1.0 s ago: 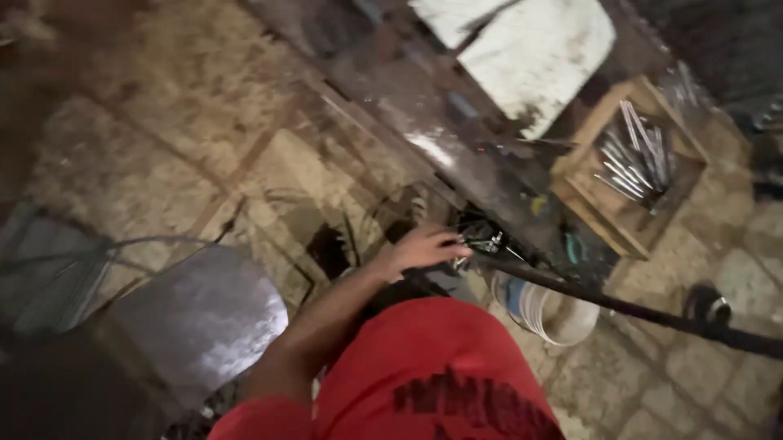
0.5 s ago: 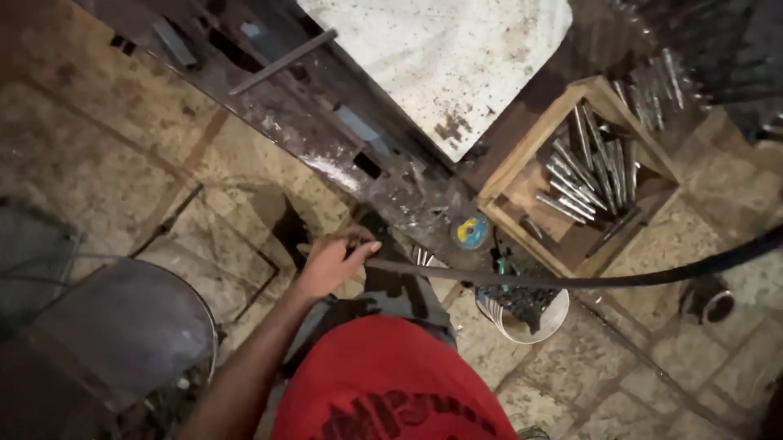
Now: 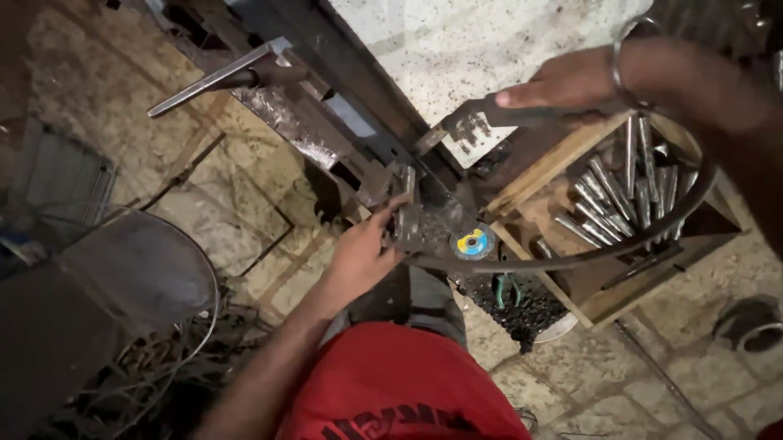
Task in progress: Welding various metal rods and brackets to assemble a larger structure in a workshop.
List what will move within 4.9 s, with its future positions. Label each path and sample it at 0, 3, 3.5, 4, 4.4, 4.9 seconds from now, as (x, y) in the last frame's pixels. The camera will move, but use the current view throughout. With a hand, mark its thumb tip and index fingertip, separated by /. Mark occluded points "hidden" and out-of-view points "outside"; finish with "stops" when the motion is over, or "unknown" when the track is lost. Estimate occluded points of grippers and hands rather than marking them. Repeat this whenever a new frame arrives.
MIG welding torch with black cable: (502, 112) hidden (494, 116) (508, 140) (514, 156) (517, 170)
left hand: (407, 243)/(405, 194) (395, 226)/(403, 192) (401, 225)/(406, 194) stops

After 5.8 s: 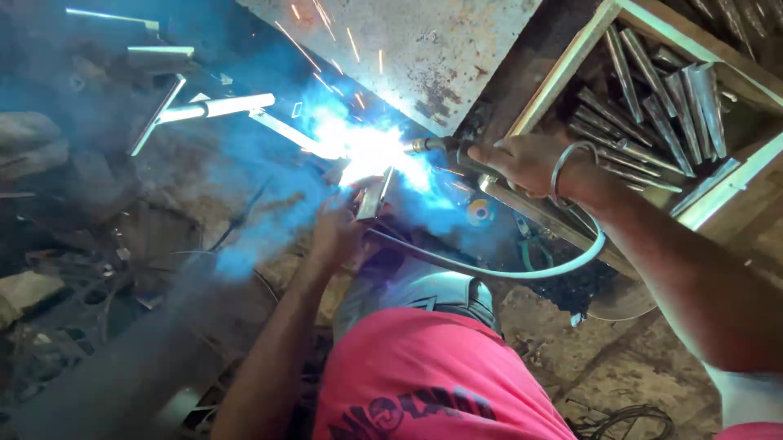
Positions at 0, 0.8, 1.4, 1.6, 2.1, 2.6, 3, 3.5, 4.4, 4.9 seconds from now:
MIG welding torch with black cable: (480, 159) (482, 172) (481, 184) (482, 186) (480, 189) (479, 196) (475, 204) (460, 223) (443, 238) (440, 240)
short square metal tube: (372, 198) (369, 198) (369, 197) (368, 198) (367, 196) (369, 196) (372, 196) (373, 192) (370, 183) (369, 176)
left hand: (374, 217)/(376, 181) (387, 208)/(376, 180) (389, 208)/(378, 182) (385, 204)/(380, 181) (387, 207)/(378, 187) (388, 205)/(378, 184) (393, 205)/(382, 177) (391, 204)/(385, 177) (383, 189)/(383, 168) (381, 181)/(379, 161)
right hand: (473, 154)/(510, 182) (479, 169)/(508, 201) (480, 181)/(506, 211) (482, 184)/(507, 214) (480, 189)/(486, 209) (480, 196)/(486, 214) (474, 210)/(487, 232) (462, 230)/(471, 250) (442, 249)/(449, 250) (440, 251)/(444, 250)

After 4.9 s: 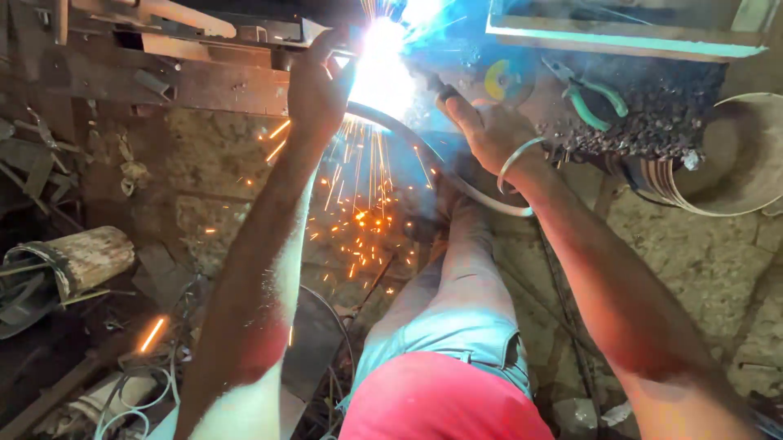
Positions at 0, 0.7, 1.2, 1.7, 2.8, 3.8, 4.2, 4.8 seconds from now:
MIG welding torch with black cable: (453, 101) (449, 108) (445, 112) (445, 115) (585, 194) (433, 161) (428, 158) (424, 153)
short square metal tube: (343, 55) (342, 53) (345, 51) (345, 51) (342, 221) (363, 139) (363, 139) (369, 143)
left hand: (358, 56)/(346, 29) (363, 53)/(350, 25) (370, 54)/(348, 27) (363, 56)/(345, 24) (386, 205)/(370, 190) (399, 156)/(405, 137) (398, 154)/(406, 136) (407, 147)/(392, 131)
right hand: (454, 100)/(466, 125) (448, 110)/(469, 133) (445, 115)/(463, 139) (443, 115)/(463, 137) (609, 216)/(579, 208) (443, 171)/(447, 159) (436, 166)/(443, 153) (427, 158)/(428, 164)

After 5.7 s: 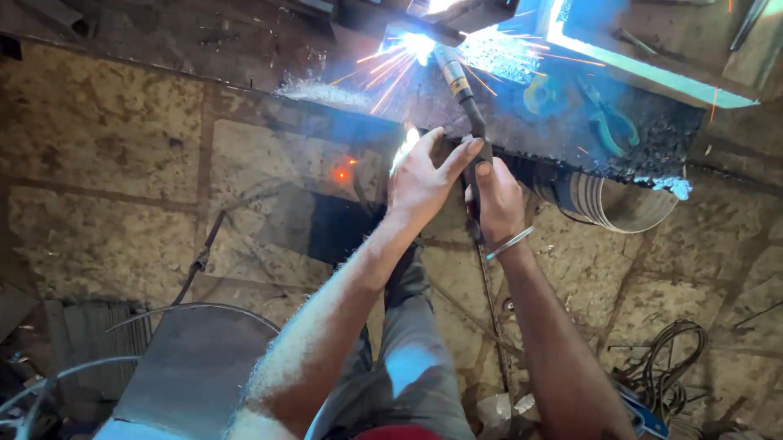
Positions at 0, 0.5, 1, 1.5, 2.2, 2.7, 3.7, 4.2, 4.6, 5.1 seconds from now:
MIG welding torch with black cable: (480, 159) (473, 158) (462, 164) (438, 202) (390, 172) (388, 157) (395, 169) (393, 158) (390, 153) (396, 162)
short square metal tube: (411, 141) (406, 137) (396, 146) (374, 139) (343, 130) (342, 126) (344, 127) (338, 121) stops
left hand: (478, 146)/(440, 130) (468, 148)/(432, 130) (456, 157)/(434, 138) (430, 169)/(424, 200) (373, 151)/(382, 135) (365, 139)/(378, 123) (376, 148)/(380, 122) (369, 133)/(379, 117) (367, 129)/(375, 116) (376, 138)/(380, 118)
right hand: (484, 163)/(471, 176) (478, 165)/(463, 171) (465, 176)/(460, 178) (445, 230)/(453, 192) (376, 206)/(418, 180) (377, 193)/(418, 176) (378, 204)/(415, 183) (378, 191)/(413, 170) (376, 186)/(409, 167) (379, 194)/(415, 173)

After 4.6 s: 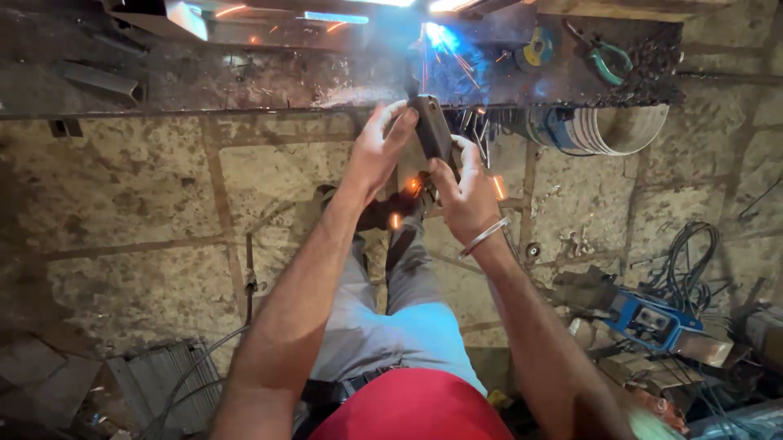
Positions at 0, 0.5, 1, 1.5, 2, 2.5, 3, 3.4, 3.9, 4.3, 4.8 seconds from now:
MIG welding torch with black cable: (433, 131) (439, 137) (439, 138) (438, 138) (438, 137) (442, 141) (438, 138) (440, 140) (510, 194) (640, 195) outside
short square metal tube: (377, 116) (376, 114) (376, 116) (377, 115) (377, 116) (378, 115) (377, 115) (376, 117) (389, 172) (368, 166) (327, 141)
left hand: (412, 115)/(405, 103) (419, 121)/(408, 104) (418, 122)/(403, 106) (420, 124)/(405, 107) (419, 121)/(405, 104) (425, 126)/(407, 107) (419, 122)/(407, 103) (418, 125)/(403, 105) (429, 186)/(412, 154) (393, 176)/(383, 152) (351, 144)/(336, 136)
right hand: (434, 161)/(453, 138) (438, 167)/(457, 142) (439, 167)/(459, 144) (440, 167)/(456, 145) (440, 166)/(457, 144) (444, 169)/(461, 146) (440, 167)/(456, 143) (442, 168)/(459, 144) (517, 225)/(521, 199) (636, 220)/(616, 213) outside

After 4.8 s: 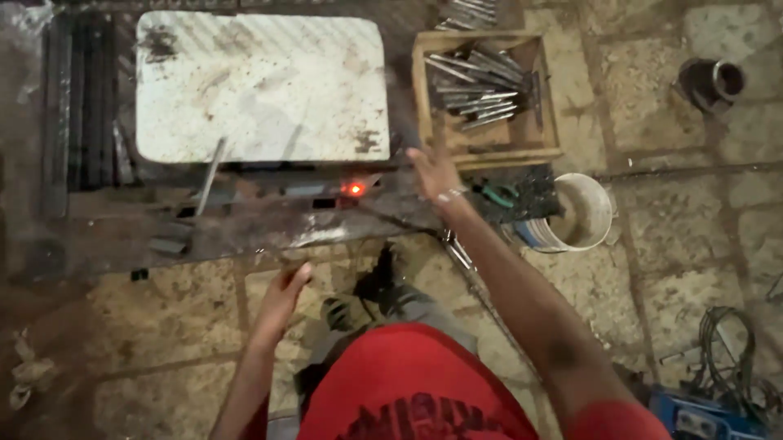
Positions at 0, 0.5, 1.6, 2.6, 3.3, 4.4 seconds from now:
MIG welding torch with black cable: (416, 165) (391, 141) stops
short square metal tube: (294, 269) (286, 298) (82, 211) (119, 203) (128, 198) hidden
short steel rod: hidden hidden (505, 141) (61, 202) (96, 193) hidden
left hand: (306, 270)/(304, 264) (288, 290)/(285, 291) (80, 214)/(77, 208) (121, 215)/(115, 177) (126, 184)/(146, 197) (102, 200)/(133, 186)
right hand: (410, 153)/(428, 140) (417, 150)/(426, 132) (528, 140)/(522, 135) (59, 208)/(60, 190) (92, 208)/(115, 195) outside/(20, 131)

